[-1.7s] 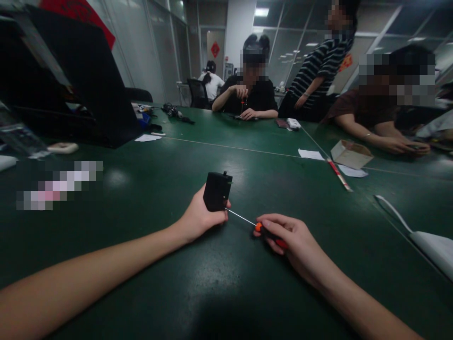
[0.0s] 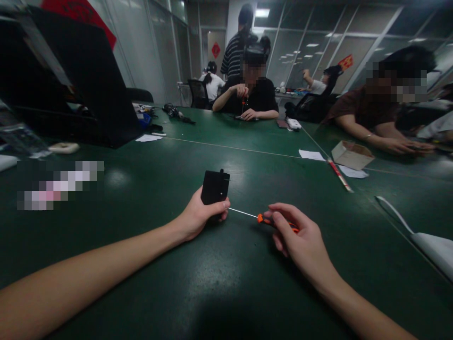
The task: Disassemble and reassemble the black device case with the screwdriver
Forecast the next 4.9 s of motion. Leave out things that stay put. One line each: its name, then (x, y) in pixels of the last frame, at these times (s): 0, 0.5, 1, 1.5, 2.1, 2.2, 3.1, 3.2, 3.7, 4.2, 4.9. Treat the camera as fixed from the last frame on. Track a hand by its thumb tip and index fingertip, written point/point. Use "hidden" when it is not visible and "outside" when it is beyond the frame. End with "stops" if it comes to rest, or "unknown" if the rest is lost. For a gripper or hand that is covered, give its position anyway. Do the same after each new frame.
black device case with green circuit board: (213, 190) (214, 192) (211, 191) (212, 191) (213, 192) (215, 192) (216, 194) (217, 194) (218, 194) (219, 196) (220, 197)
black case cover plate: (222, 188) (223, 190) (220, 187) (220, 187) (223, 189) (225, 190) (228, 192) (229, 192) (229, 192) (232, 194) (232, 194)
orange and black screwdriver: (263, 219) (265, 216) (261, 218) (260, 224) (267, 222) (266, 222) (265, 224) (265, 225) (264, 226) stops
right hand: (271, 212)/(268, 210) (275, 216)/(276, 206) (272, 223)/(267, 217) (263, 227)/(255, 222) (269, 229)/(263, 216) (268, 229)/(262, 216) (267, 226)/(260, 218) (269, 220)/(257, 221) (266, 226)/(258, 219) (268, 225)/(259, 220) (261, 232)/(256, 221)

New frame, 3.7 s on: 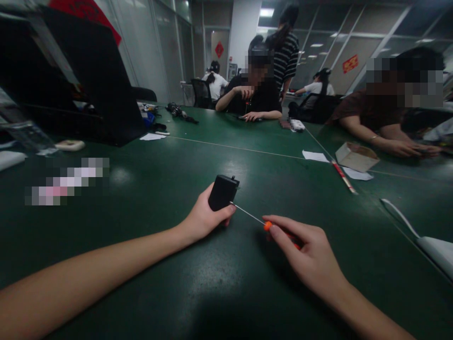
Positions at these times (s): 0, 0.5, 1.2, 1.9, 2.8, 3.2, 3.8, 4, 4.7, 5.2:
black device case with green circuit board: (222, 194) (223, 195) (224, 196) (234, 203) (248, 218) (249, 220) (227, 204) (220, 200) (214, 196) (213, 196)
black case cover plate: (233, 192) (236, 193) (236, 193) hidden hidden hidden (235, 203) (230, 200) (224, 195) (223, 194)
orange and black screwdriver: (268, 227) (270, 228) (270, 230) (278, 226) (270, 241) (266, 252) (268, 226) (256, 237) (251, 230) (257, 226)
left hand: (238, 206)/(229, 199) (240, 210)/(231, 199) (240, 210)/(231, 199) (252, 223)/(242, 205) (258, 247)/(255, 211) (262, 252)/(256, 213) (228, 184)/(245, 207) (223, 180)/(236, 193) (223, 181)/(228, 190) (221, 180)/(227, 191)
right hand: (270, 226)/(261, 220) (272, 225)/(263, 220) (264, 233)/(260, 221) (261, 225)/(263, 237) (263, 242)/(255, 242) (267, 244)/(257, 237) (255, 230)/(262, 237) (253, 240)/(249, 239) (258, 240)/(251, 228) (263, 236)/(257, 223)

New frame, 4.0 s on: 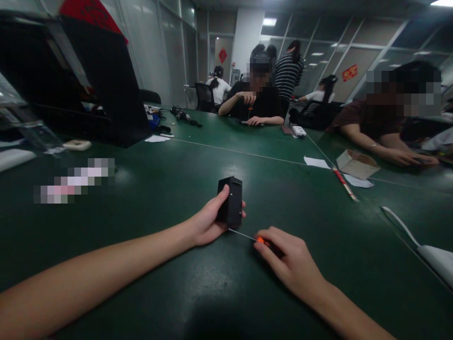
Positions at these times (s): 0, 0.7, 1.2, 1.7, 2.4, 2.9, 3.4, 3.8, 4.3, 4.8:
black device case with green circuit board: (225, 204) (219, 200) (219, 200) (218, 199) (219, 196) (223, 199) (224, 202) (234, 211) (231, 211) (229, 211)
black case cover plate: (235, 204) (229, 199) (228, 199) (228, 197) (228, 196) (235, 196) (236, 196) (247, 208) (245, 204) (243, 203)
orange and black screwdriver: (260, 242) (256, 235) (262, 231) (262, 231) (260, 242) (266, 233) (271, 229) (262, 236) (273, 228) (269, 229)
left hand: (229, 185)/(241, 198) (229, 186)/(232, 194) (227, 185)/(232, 196) (227, 185)/(234, 197) (231, 187)/(232, 194) (232, 194)/(235, 190) (233, 195)/(233, 189) (246, 214)/(251, 204) (240, 206)/(241, 197) (237, 201)/(240, 194)
right hand: (257, 245)/(254, 243) (262, 245)/(255, 233) (268, 241)/(261, 228) (269, 240)/(262, 229) (257, 233)/(244, 239) (265, 237)/(257, 229) (273, 233)/(264, 226) (263, 228)/(258, 233) (267, 230)/(265, 228) (270, 233)/(261, 218)

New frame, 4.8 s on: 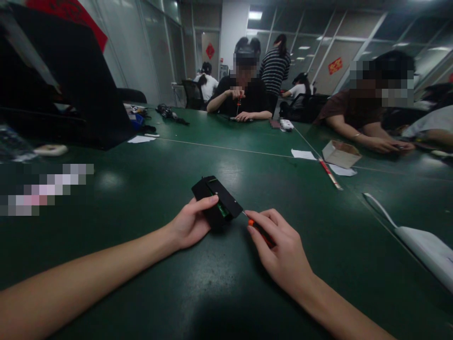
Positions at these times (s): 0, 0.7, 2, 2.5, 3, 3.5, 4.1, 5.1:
black device case with green circuit board: (212, 207) (213, 212) (219, 219) (226, 232) (217, 235) (213, 244) (213, 246) (211, 241)
black case cover plate: (226, 198) (227, 205) (234, 211) (233, 230) (224, 233) (222, 240) (221, 243) (220, 237)
orange and black screwdriver: (251, 222) (249, 221) (249, 219) (241, 219) (238, 229) (231, 221) (234, 222) (251, 227)
left hand: (219, 196)/(222, 189) (220, 201)/(232, 196) (224, 206)/(226, 186) (228, 206)/(227, 213) (220, 204)/(219, 214) (222, 209)/(224, 219) (223, 209)/(225, 218) (218, 204)/(221, 213)
right hand: (253, 226)/(244, 212) (250, 226)/(240, 206) (245, 223)/(235, 207) (254, 230)/(237, 214) (234, 231)/(221, 220) (248, 233)/(230, 218) (256, 234)/(236, 221) (250, 232)/(240, 222)

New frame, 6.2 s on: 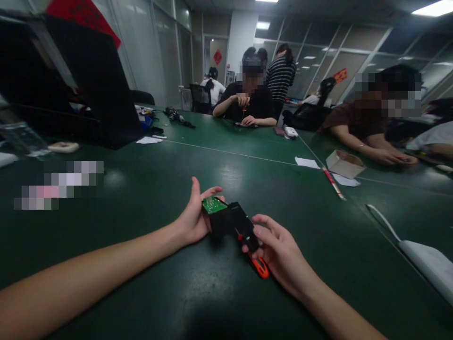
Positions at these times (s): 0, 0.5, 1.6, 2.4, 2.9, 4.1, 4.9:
black device case with green circuit board: (219, 216) (230, 233) (226, 205) (225, 208) (229, 221) (227, 236) (237, 227)
black case cover plate: (243, 225) (249, 234) (258, 204) (240, 205) (240, 219) (236, 227) (243, 220)
orange and black screwdriver: (251, 253) (231, 271) stops
left hand: (200, 177)/(221, 189) (232, 206)/(229, 191) (234, 202)/(226, 178) (241, 215)/(229, 182) (241, 221)/(239, 196) (234, 207)/(245, 207) (248, 247)/(252, 210)
right hand: (252, 227)/(252, 220) (248, 233)/(239, 222) (262, 195)/(252, 190) (243, 208)/(234, 207) (245, 213)/(245, 196) (241, 218)/(242, 205) (251, 211)/(251, 199)

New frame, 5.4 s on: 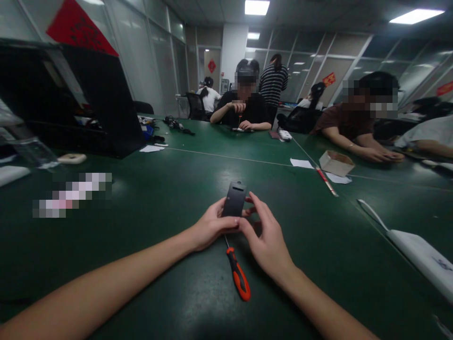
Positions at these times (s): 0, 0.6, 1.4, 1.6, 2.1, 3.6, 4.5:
black device case with green circuit board: (232, 208) (216, 190) (219, 190) (220, 191) (223, 193) stops
black case cover plate: (234, 202) (217, 185) (224, 189) (227, 190) (232, 193) stops
orange and black screwdriver: (233, 260) (245, 238) (261, 226) (255, 229) stops
left hand: (243, 220)/(244, 201) (223, 188)/(221, 189) (233, 206)/(226, 188) (233, 207)/(227, 193) (233, 211)/(230, 193) stops
right hand: (241, 219)/(247, 192) (241, 225)/(238, 220) (260, 218)/(247, 218) (253, 228)/(243, 221) (251, 227)/(244, 222) (252, 226)/(246, 223) (251, 226)/(248, 222)

